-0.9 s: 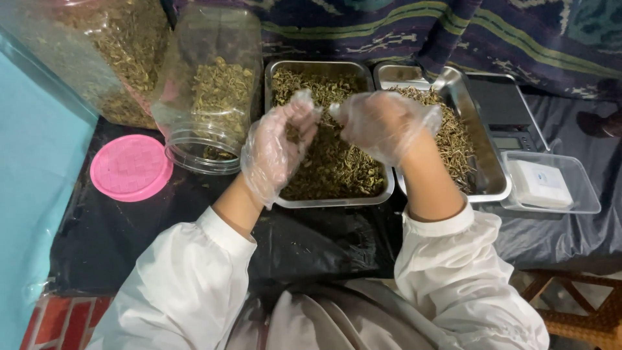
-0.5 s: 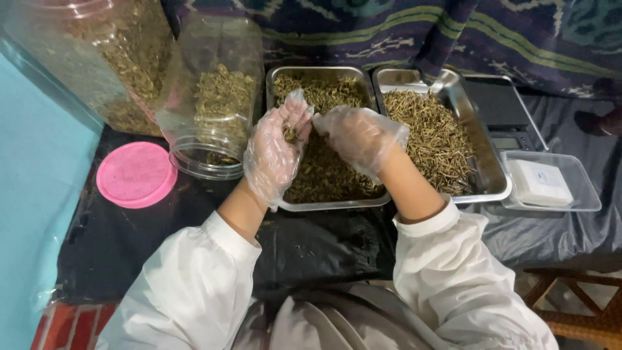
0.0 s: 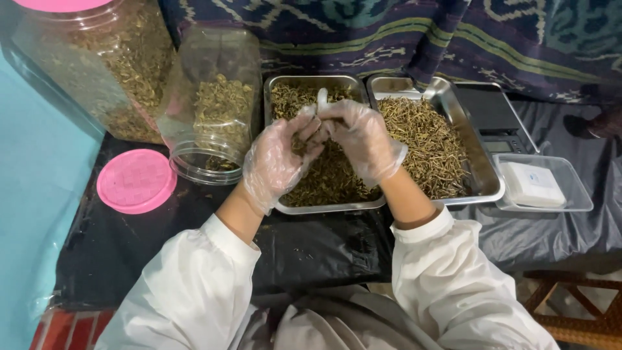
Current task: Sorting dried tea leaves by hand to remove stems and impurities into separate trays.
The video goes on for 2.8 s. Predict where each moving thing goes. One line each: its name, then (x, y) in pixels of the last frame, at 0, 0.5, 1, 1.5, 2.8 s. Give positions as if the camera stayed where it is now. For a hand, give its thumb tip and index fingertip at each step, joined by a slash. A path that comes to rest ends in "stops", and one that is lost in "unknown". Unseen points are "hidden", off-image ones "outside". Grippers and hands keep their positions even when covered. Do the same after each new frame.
small handful of dried tea leaves: (299, 145) (304, 145) (306, 154) (310, 144) (294, 131)
left hand: (284, 115)/(307, 110) (304, 139)/(311, 123) (290, 116)/(316, 124) (283, 112)/(313, 114) (272, 108)/(294, 101)
right hand: (320, 125)/(308, 113) (332, 150)/(306, 118) (314, 145)/(303, 138) (328, 123)/(320, 118) (348, 152)/(365, 141)

